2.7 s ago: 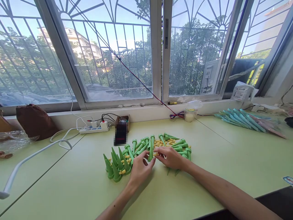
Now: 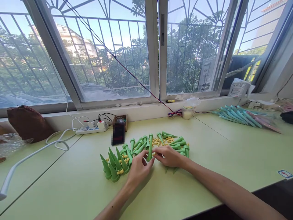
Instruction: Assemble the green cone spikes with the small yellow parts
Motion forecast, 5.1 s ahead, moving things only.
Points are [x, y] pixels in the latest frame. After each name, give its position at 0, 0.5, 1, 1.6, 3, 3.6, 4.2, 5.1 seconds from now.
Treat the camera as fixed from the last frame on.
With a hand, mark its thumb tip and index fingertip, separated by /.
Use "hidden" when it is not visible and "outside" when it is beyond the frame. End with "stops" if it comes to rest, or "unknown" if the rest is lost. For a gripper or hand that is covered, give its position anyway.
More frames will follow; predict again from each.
right hand: [155, 156]/[152, 155] [155, 153]/[152, 152] [156, 153]/[153, 153] [155, 152]/[154, 153] [157, 152]/[159, 158] [155, 151]/[152, 149] [157, 153]/[157, 158] [156, 153]/[153, 153]

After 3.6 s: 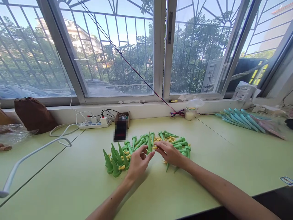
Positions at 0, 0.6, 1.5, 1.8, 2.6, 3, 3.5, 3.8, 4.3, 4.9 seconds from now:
green cone spike: [150, 147] [152, 148] [151, 147] [151, 147] [153, 150] [152, 149] [150, 159] stops
small yellow valve: [154, 147] [156, 150] [156, 149] [155, 149] [158, 153] [156, 150] [156, 154] [156, 156] [156, 160] [156, 160]
left hand: [155, 151]/[151, 150] [156, 155]/[153, 150] [156, 151]/[153, 151] [155, 151]/[152, 151] [158, 157]/[153, 155] [156, 153]/[153, 151] [156, 159]/[154, 154] [157, 159]/[153, 155] [155, 153]/[153, 157] [154, 153]/[153, 158]
right hand: [156, 149]/[153, 147] [158, 151]/[158, 156] [157, 151]/[154, 151] [157, 151]/[154, 151] [158, 148]/[162, 155] [158, 147]/[159, 152] [162, 143]/[163, 147] [161, 151]/[166, 153] [163, 156]/[166, 156] [162, 154]/[164, 156]

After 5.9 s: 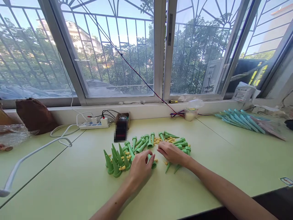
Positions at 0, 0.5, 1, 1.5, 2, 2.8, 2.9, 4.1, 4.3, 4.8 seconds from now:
green cone spike: [152, 161] [152, 160] [153, 161] [152, 158] [152, 157] [149, 154] [149, 154] [152, 155] stops
small yellow valve: [156, 161] [156, 161] [158, 163] [156, 156] [156, 155] [153, 150] [153, 150] [155, 152] stops
left hand: [155, 154]/[154, 158] [155, 156]/[156, 160] [156, 158]/[157, 162] [156, 157]/[157, 155] [155, 156]/[157, 153] [150, 151]/[151, 149] [150, 151]/[151, 149] [153, 153]/[154, 151] stops
right hand: [158, 150]/[161, 153] [156, 152]/[160, 154] [156, 154]/[159, 156] [157, 152]/[156, 154] [157, 152]/[156, 154] [157, 151]/[154, 153] [157, 151]/[154, 153] stops

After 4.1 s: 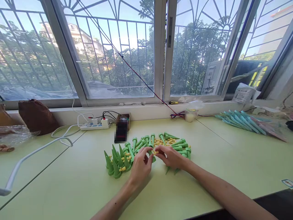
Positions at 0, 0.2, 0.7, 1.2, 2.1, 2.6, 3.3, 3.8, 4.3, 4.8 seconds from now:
right hand: [157, 155]/[156, 154] [157, 154]/[156, 155] [157, 153]/[156, 156] [157, 152]/[155, 154] [156, 153]/[160, 158] [155, 156]/[162, 160] [156, 156]/[159, 159] [155, 157]/[157, 157] [155, 156]/[162, 160] [155, 157]/[162, 161]

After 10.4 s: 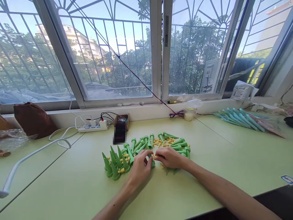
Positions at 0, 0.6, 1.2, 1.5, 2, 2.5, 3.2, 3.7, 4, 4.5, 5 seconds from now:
small yellow valve: [154, 157] [153, 156] [154, 157] [155, 160] [155, 162] stops
left hand: [152, 156]/[155, 155] [153, 156]/[155, 156] [153, 156]/[154, 156] [152, 157]/[154, 158] [151, 157]/[153, 157] [152, 155]/[153, 158] [152, 160]/[156, 159] [153, 164]/[157, 163] [173, 183]/[181, 184] unknown
right hand: [155, 158]/[159, 160] [154, 157]/[162, 161] [154, 156]/[163, 161] [155, 155]/[164, 159] [155, 155]/[164, 159] [155, 155]/[163, 159] [156, 152]/[157, 156] [156, 152]/[156, 155] [157, 151]/[157, 155] [159, 152]/[160, 156] [159, 151]/[159, 155]

